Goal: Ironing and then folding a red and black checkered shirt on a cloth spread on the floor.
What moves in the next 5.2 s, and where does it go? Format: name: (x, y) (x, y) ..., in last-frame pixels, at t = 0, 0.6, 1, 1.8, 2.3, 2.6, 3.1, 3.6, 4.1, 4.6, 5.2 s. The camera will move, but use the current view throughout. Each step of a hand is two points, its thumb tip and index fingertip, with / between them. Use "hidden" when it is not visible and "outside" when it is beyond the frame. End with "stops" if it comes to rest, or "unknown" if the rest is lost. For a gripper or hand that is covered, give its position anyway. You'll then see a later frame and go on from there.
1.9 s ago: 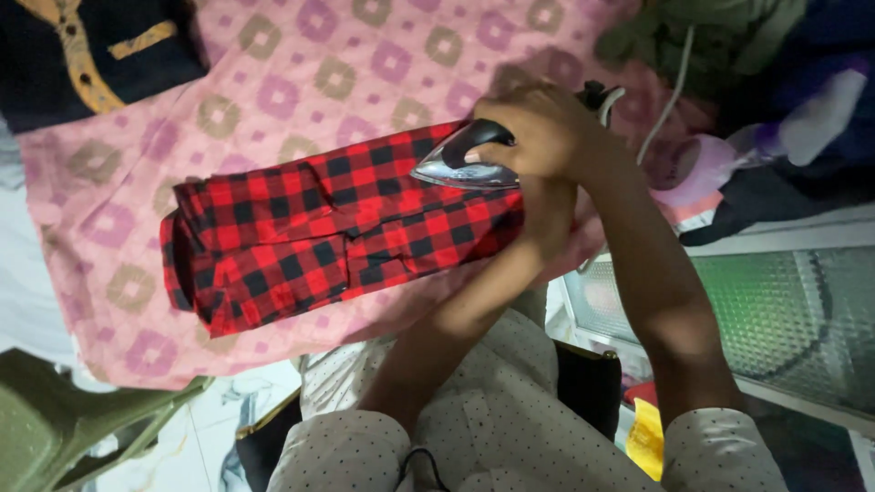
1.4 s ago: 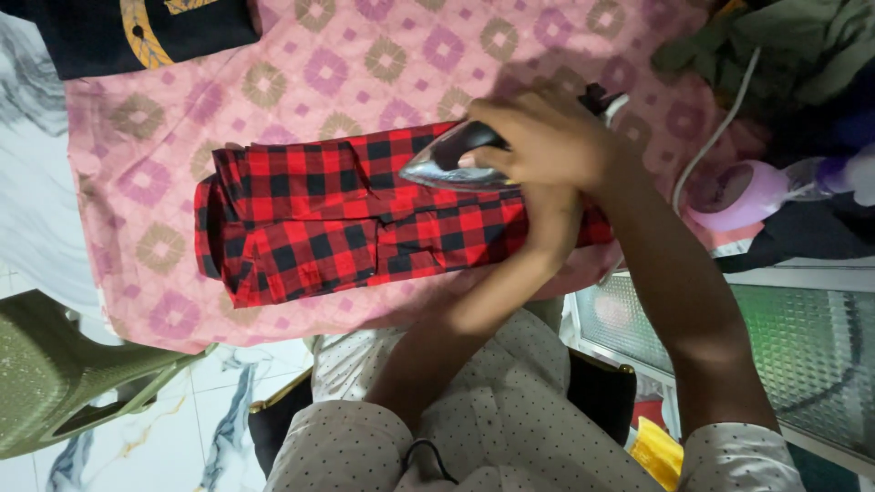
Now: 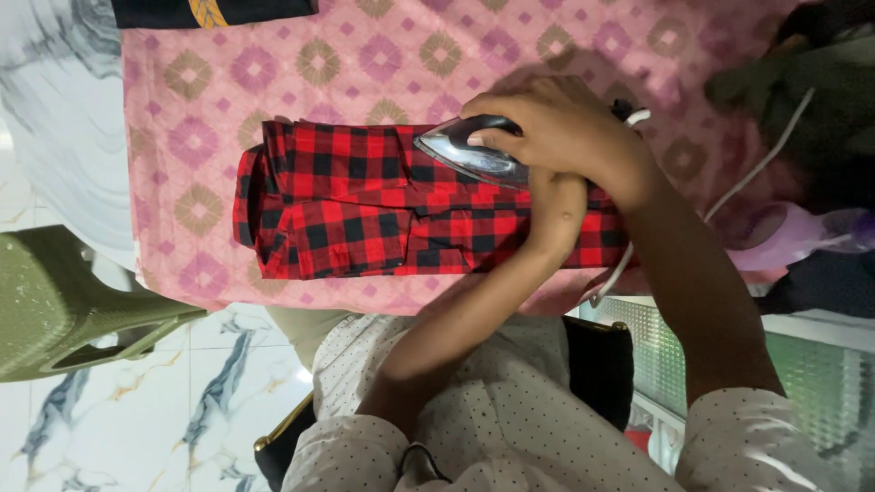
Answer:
black and silver electric iron: (503, 150) (497, 145) (521, 144) (529, 153) (361, 162) (327, 168) (382, 170) (340, 167) (325, 146) (327, 134) (383, 139)
left hand: (572, 148)/(582, 134) (561, 146)/(567, 133) (584, 143)/(592, 133) (612, 177)/(624, 176) (413, 159)/(428, 146) (383, 158)/(398, 146) (433, 158)/(445, 143) (391, 158)/(396, 136) (369, 128)/(379, 107) (381, 122)/(394, 107) (434, 131)/(448, 119)
right hand: (477, 143)/(468, 116) (466, 138)/(462, 113) (497, 132)/(489, 109) (500, 151)/(492, 112) (303, 174)/(299, 147) (266, 182)/(260, 153) (329, 181)/(314, 155) (289, 180)/(280, 156) (255, 137)/(259, 111) (262, 124)/(265, 99) (324, 127)/(329, 103)

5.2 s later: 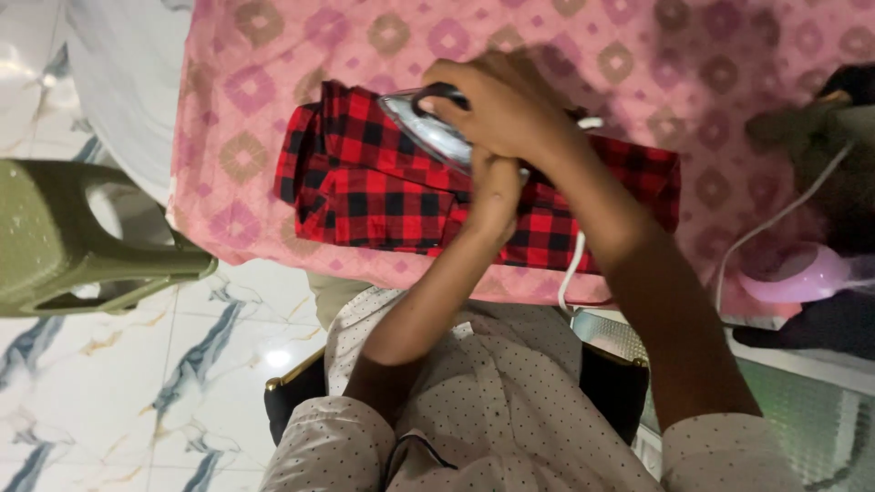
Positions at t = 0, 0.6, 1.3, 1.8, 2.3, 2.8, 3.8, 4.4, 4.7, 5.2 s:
black and silver electric iron: (462, 128) (482, 122) (728, 193) (714, 184) (826, 163) outside outside stops
red and black checkered shirt: (479, 184) (479, 184) (479, 184) (479, 184) (479, 184) (479, 184) (507, 204) (521, 203) (500, 198) (502, 197)
left hand: (514, 127)/(529, 118) (499, 129)/(508, 112) (712, 224)/(727, 236) (701, 213)/(723, 209) (764, 239)/(779, 233) (817, 228)/(860, 187) (681, 174)/(729, 176) (693, 161)/(721, 165) (624, 153)/(638, 147) (578, 151)/(595, 150)
right hand: (424, 106)/(430, 84) (422, 110)/(431, 89) (666, 174)/(673, 147) (643, 165)/(645, 142) (765, 152)/(815, 119) outside (690, 283)/(737, 270) (668, 287)/(692, 278) (596, 271)/(609, 274) (571, 284)/(585, 273)

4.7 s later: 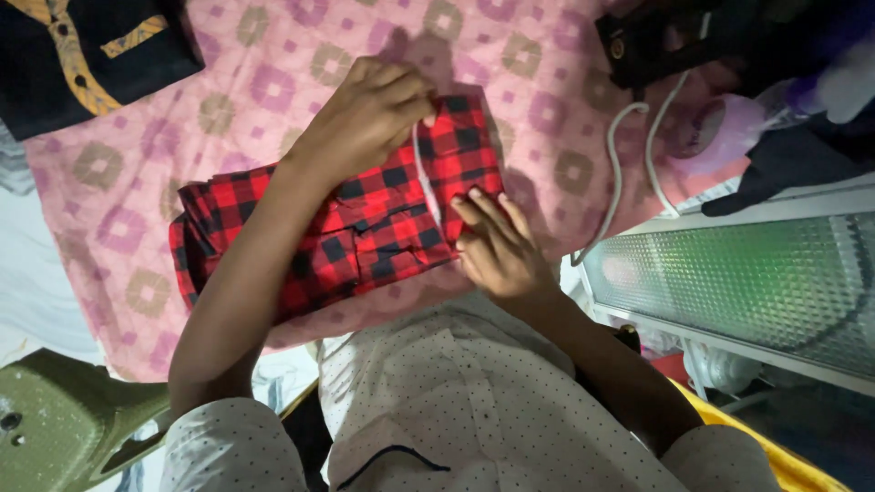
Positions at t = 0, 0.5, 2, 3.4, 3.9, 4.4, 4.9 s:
red and black checkered shirt: (347, 219) (344, 217) (360, 215) (360, 215) (367, 228) (434, 193) (436, 186)
left hand: (421, 124)/(428, 113) (384, 143)/(397, 135) (468, 152)/(458, 104) (470, 85)/(458, 39) (452, 138)/(497, 123) (521, 85)/(562, 68) (471, 79)/(488, 69)
right hand: (464, 239)/(471, 237) (442, 265)/(446, 249) (504, 328)/(493, 288) (507, 241)/(505, 196) (504, 219)/(522, 195) (587, 184)/(595, 180) (543, 199)/(552, 194)

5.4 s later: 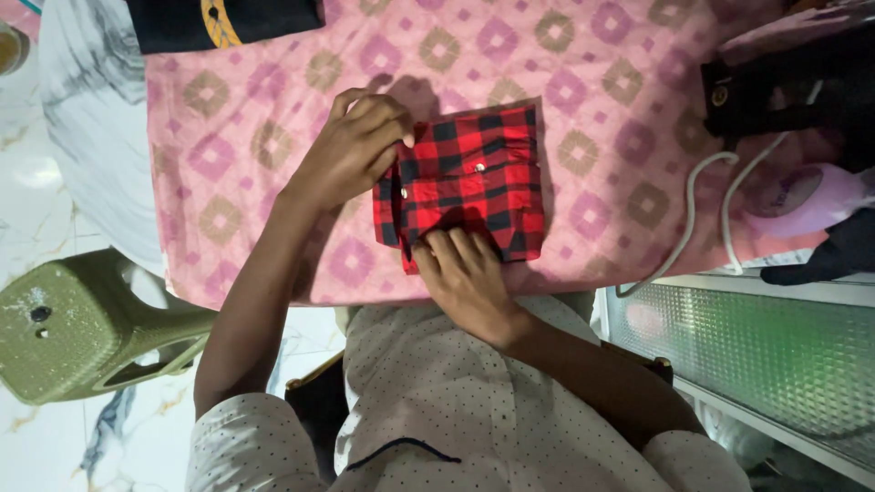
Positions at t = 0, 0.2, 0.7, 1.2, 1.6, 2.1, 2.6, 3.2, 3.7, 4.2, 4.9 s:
red and black checkered shirt: (462, 189) (462, 188) (454, 187) (454, 187) (469, 193) (464, 160) (459, 122) (452, 134) (458, 139) (462, 121) (462, 121)
left hand: (399, 149)/(408, 138) (394, 153)/(403, 141) (445, 194)/(442, 143) (460, 223)/(441, 170) (409, 282)/(428, 242) (379, 202)/(386, 184) (373, 102)/(381, 74) (401, 191)/(378, 166) (401, 195)/(377, 184) (438, 172)/(419, 129) (400, 148)/(372, 98)
right hand: (429, 262)/(425, 243) (427, 269)/(419, 246) (478, 222)/(468, 183) (476, 184)/(472, 139) (410, 152)/(402, 124) (455, 93)/(468, 85) (541, 76)/(551, 53) (523, 193)/(532, 148) (530, 195)/(536, 151) (501, 174)/(500, 121) (525, 158)/(540, 108)

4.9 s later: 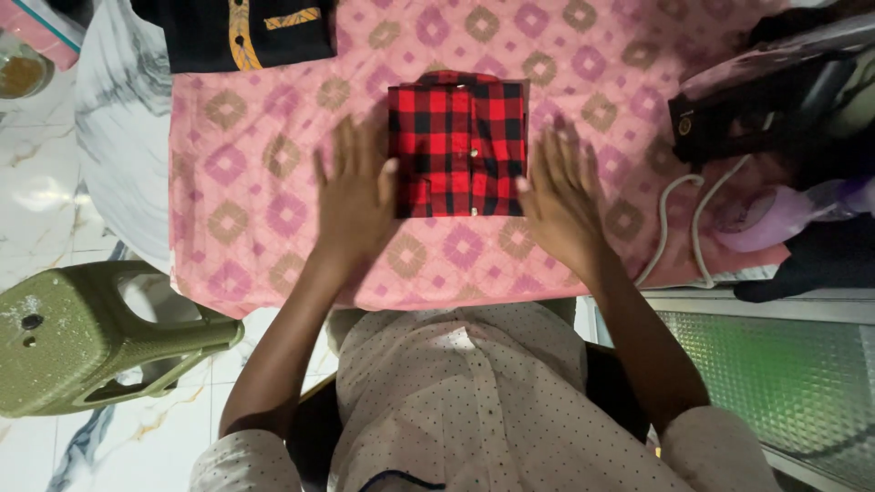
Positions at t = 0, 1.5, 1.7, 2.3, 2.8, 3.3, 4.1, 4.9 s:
left hand: (399, 162)/(376, 113) (448, 117)/(432, 74) (445, 129)/(429, 87) (461, 156)/(448, 112) (462, 127)/(452, 80) (406, 134)/(394, 88) (383, 119)/(392, 92) (377, 112)/(389, 94)
right hand: (517, 180)/(534, 135) (482, 120)/(492, 78) (492, 133)/(499, 92) (480, 158)/(482, 113) (471, 125)/(479, 79) (527, 151)/(531, 103) (525, 115)/(517, 93) (526, 120)/(516, 100)

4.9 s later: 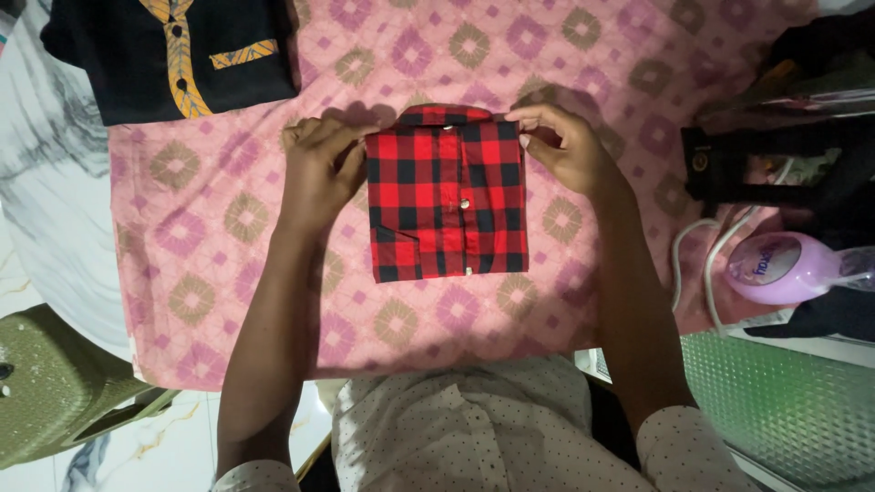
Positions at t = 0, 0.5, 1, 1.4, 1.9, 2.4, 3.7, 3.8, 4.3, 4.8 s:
left hand: (364, 149)/(376, 130) (362, 147)/(373, 126) (360, 161)/(377, 131) (373, 152)/(384, 126) (368, 137)/(380, 123) (363, 135)/(372, 124) (457, 178)/(446, 124) (458, 177)/(442, 123) (422, 189)/(401, 141) (444, 189)/(429, 141)
right hand: (519, 142)/(508, 122) (513, 130)/(502, 120) (510, 141)/(501, 124) (507, 137)/(504, 122) (520, 125)/(508, 121) (521, 126)/(513, 121) (467, 167)/(472, 115) (469, 167)/(477, 116) (509, 168)/(527, 120) (479, 182)/(496, 135)

